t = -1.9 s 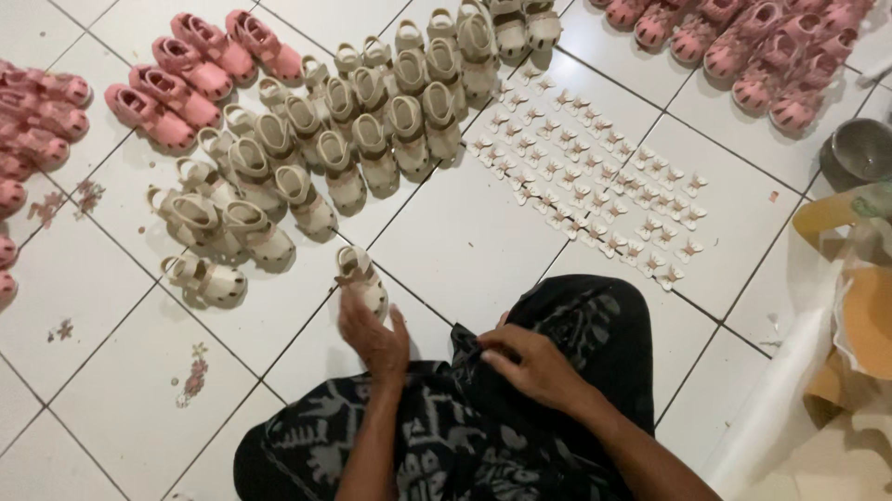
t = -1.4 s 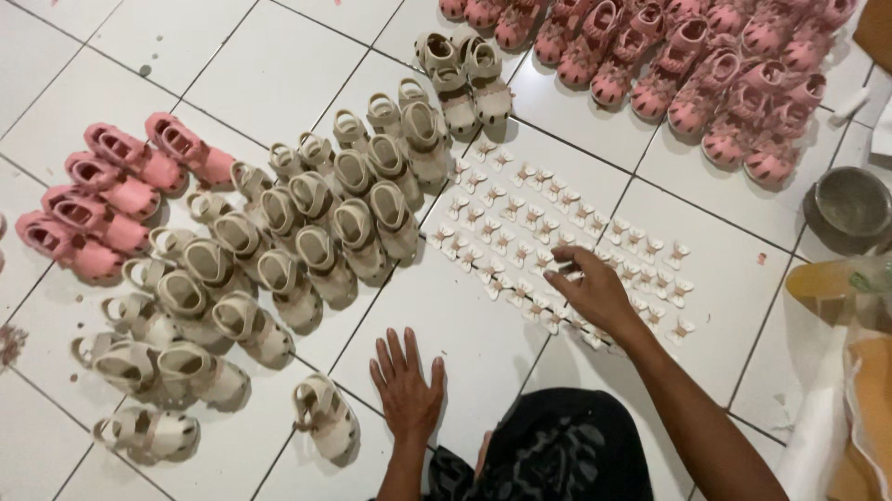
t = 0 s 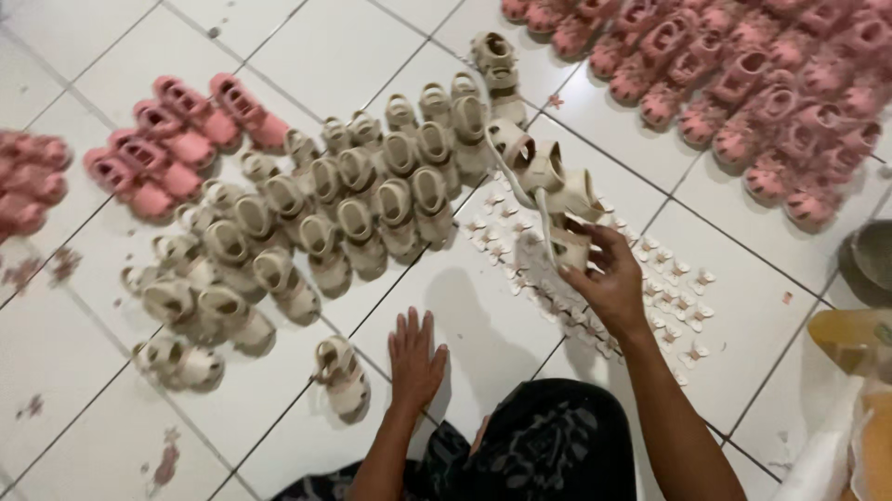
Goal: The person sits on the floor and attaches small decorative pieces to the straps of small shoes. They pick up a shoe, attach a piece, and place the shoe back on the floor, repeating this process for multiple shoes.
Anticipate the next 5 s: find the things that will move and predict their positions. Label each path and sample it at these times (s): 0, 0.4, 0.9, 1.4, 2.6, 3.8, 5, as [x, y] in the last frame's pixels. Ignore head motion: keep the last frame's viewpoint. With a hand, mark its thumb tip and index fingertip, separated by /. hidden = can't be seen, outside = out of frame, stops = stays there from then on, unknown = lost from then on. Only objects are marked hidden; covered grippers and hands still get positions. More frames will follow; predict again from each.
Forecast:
cream toddler shoe: [523, 160] [370, 405] [267, 427] [291, 419] [284, 421] [289, 430] [289, 430]
cream toddler shoe: [569, 223] [456, 414] [409, 356] [407, 351] [407, 351] [407, 351] [407, 343]
small bow decoration: [694, 352] [694, 352] [694, 352] [694, 352] [699, 349] [578, 351] [407, 361]
left hand: [442, 344]/[426, 315] [333, 374]/[365, 351] [246, 443]/[251, 430] [292, 429]/[269, 437] [293, 427]/[245, 441] [345, 442]/[337, 428] [397, 369]/[386, 331]
right hand: [560, 271]/[584, 229] [488, 452]/[471, 393] [413, 394]/[423, 349] [440, 379]/[447, 360] [685, 346]/[709, 349] [593, 354]/[596, 338] [424, 354]/[422, 356]

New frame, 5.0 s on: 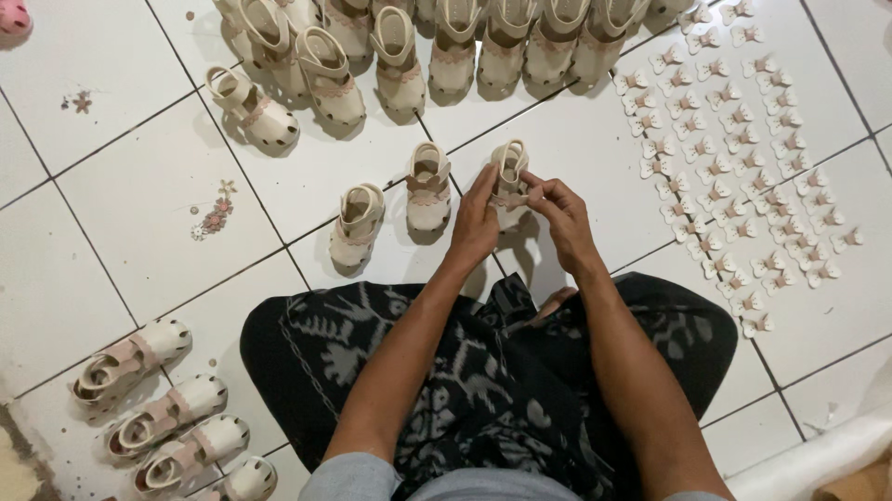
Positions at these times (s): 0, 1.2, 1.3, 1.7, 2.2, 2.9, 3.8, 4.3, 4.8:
cream toddler shoe: [510, 184] [508, 183] [508, 183] [508, 183] [508, 183] [491, 236] [493, 321] [498, 320] [506, 305]
small bow decoration: [513, 199] [510, 194] [510, 193] [509, 192] [508, 190] [499, 223] [496, 325] [500, 329] [511, 298]
left hand: [486, 208]/[492, 162] [497, 193]/[493, 192] [496, 194]/[493, 193] [497, 192]/[492, 193] [497, 189]/[493, 188] [455, 204]/[498, 206] [462, 270]/[514, 282] [462, 274]/[509, 278] [465, 268]/[522, 273]
right hand: [533, 198]/[530, 199] [525, 194]/[528, 190] [524, 193]/[528, 189] [523, 192]/[528, 189] [524, 190]/[528, 188] [508, 255]/[519, 242] [526, 361]/[518, 336] [524, 348]/[515, 328] [533, 351]/[560, 300]

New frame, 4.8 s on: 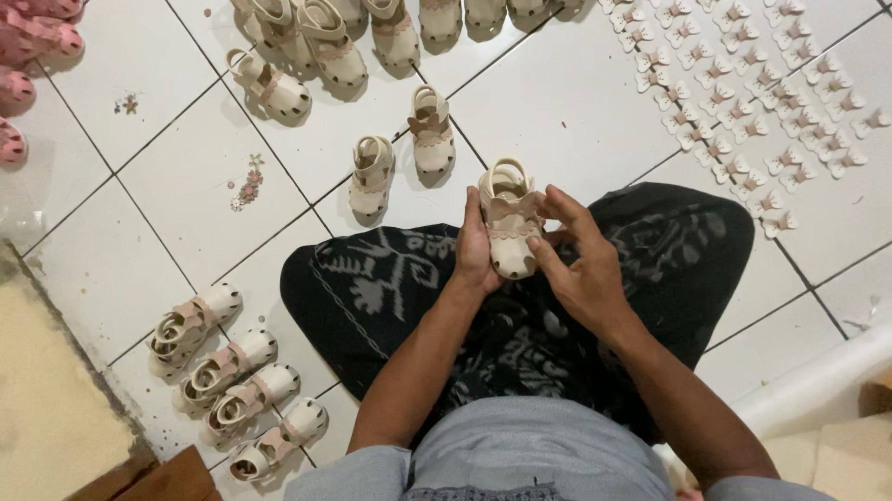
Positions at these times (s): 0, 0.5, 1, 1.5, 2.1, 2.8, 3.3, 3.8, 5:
cream toddler shoe: [431, 132] [431, 132] [430, 128] [462, 175] [444, 193] [157, 183] [107, 324] [125, 320] [153, 310]
cream toddler shoe: [510, 220] [514, 221] [544, 161] [532, 167] [514, 183] [243, 209] [161, 282] [182, 278] [197, 290]
small bow decoration: [514, 212] [529, 217] [554, 173] [548, 167] hidden hidden hidden hidden hidden
left hand: [469, 190]/[522, 187] [471, 202]/[508, 190] [459, 156]/[406, 140] [456, 194]/[452, 164] [491, 212]/[496, 185] [210, 177]/[225, 189] [151, 273]/[157, 279] [197, 247]/[186, 263] [395, 206]/[350, 174]
right hand: [531, 239]/[549, 186] [503, 234]/[555, 172] [540, 198]/[556, 164] [549, 189]/[549, 147] [537, 201]/[527, 155] [523, 204]/[520, 151] unknown

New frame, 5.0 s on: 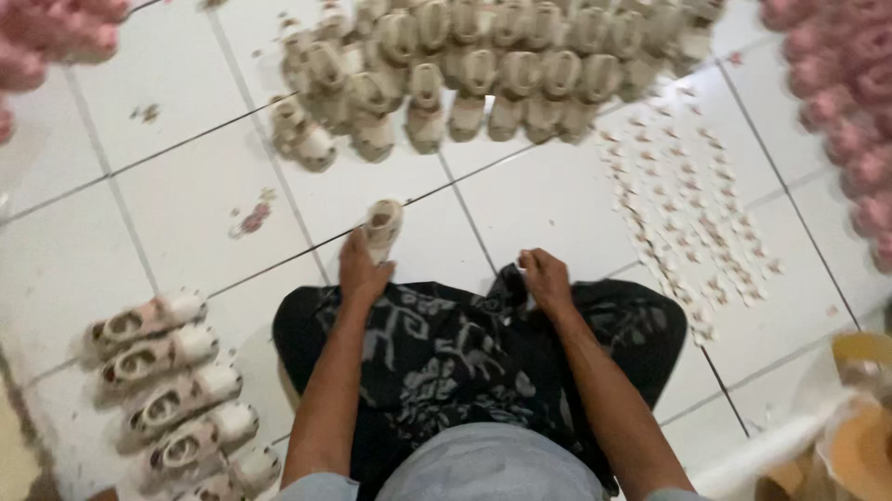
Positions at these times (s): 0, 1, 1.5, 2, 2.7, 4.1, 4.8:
cream toddler shoe: [379, 231] [501, 223] [507, 228] [490, 231] [477, 237] stops
small bow decoration: [755, 294] [755, 294] [758, 292] [763, 313] [618, 255] [482, 249] [481, 244]
left hand: [394, 262]/[359, 225] [521, 253]/[493, 218] [522, 262]/[502, 225] [513, 265]/[485, 236] [497, 340]/[489, 334] [476, 251]/[471, 248] [473, 245]/[467, 246]
right hand: [523, 252]/[523, 257] [727, 320]/[747, 315] [757, 299]/[772, 283] [770, 321]/[772, 320] [623, 271]/[635, 249] [495, 251]/[497, 247] [494, 245]/[496, 243]

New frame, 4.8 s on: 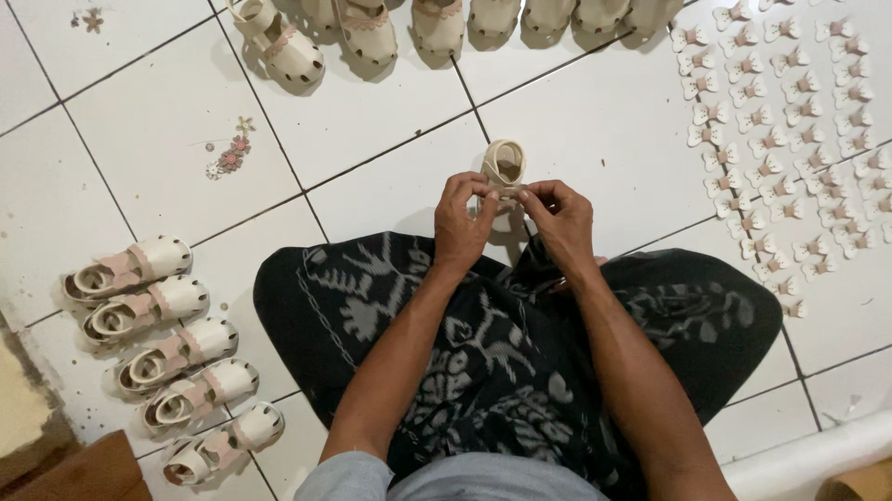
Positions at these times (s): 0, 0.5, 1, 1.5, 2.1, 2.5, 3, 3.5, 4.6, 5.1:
cream toddler shoe: [503, 178] [503, 178] [503, 178] [509, 204] [501, 293] [501, 302] [508, 296] [497, 275] [455, 240] [403, 175]
small bow decoration: [506, 192] [506, 192] [507, 188] [521, 179] [508, 315] [512, 334] [515, 318] [506, 278] [461, 237] hidden
left hand: [495, 194]/[487, 195] [495, 193]/[490, 193] [495, 191]/[488, 188] [464, 192]/[488, 192] [464, 249]/[522, 258] [468, 259]/[521, 271] [468, 263]/[513, 263] [455, 250]/[508, 248] [435, 212]/[460, 211] [432, 186]/[374, 156]
right hand: [523, 193]/[525, 190] [523, 193]/[527, 188] [525, 191]/[527, 188] [521, 226]/[530, 214] [532, 353]/[525, 313] [536, 378]/[519, 336] [538, 343]/[529, 320] [536, 330]/[555, 274] [536, 298]/[536, 267] [532, 302]/[533, 281]

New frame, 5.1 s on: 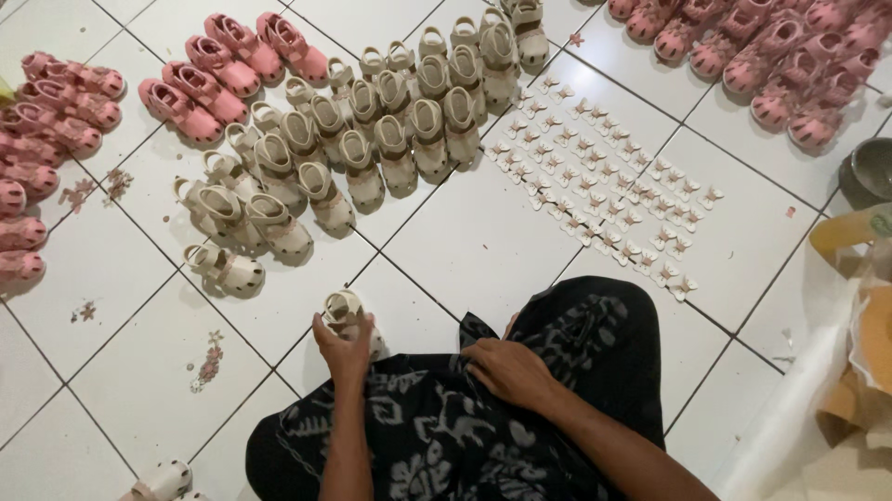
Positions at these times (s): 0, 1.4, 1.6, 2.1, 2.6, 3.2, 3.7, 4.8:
cream toddler shoe: [521, 10] outside outside [489, 149] [443, 301] [400, 291] stops
cream toddler shoe: [531, 45] [525, 19] [538, 19] [536, 189] [487, 296] [470, 236] [470, 236] [454, 278]
small bow decoration: [693, 218] [693, 218] [693, 218] [693, 218] [693, 218] [693, 218] [691, 223] [481, 268]
left hand: [369, 318]/[319, 316] [447, 287]/[417, 262] [447, 288]/[416, 262] [447, 272]/[415, 244] [442, 326]/[431, 298] [425, 311]/[381, 294] [476, 302]/[450, 276] [457, 306]/[430, 272]
right hand: [472, 370]/[466, 354] [523, 39]/[533, 7] [543, 30]/[553, 6] [538, 209]/[533, 189] [500, 300]/[459, 264] [561, 216]/[568, 203] [688, 217]/[705, 228] [480, 272]/[476, 264]

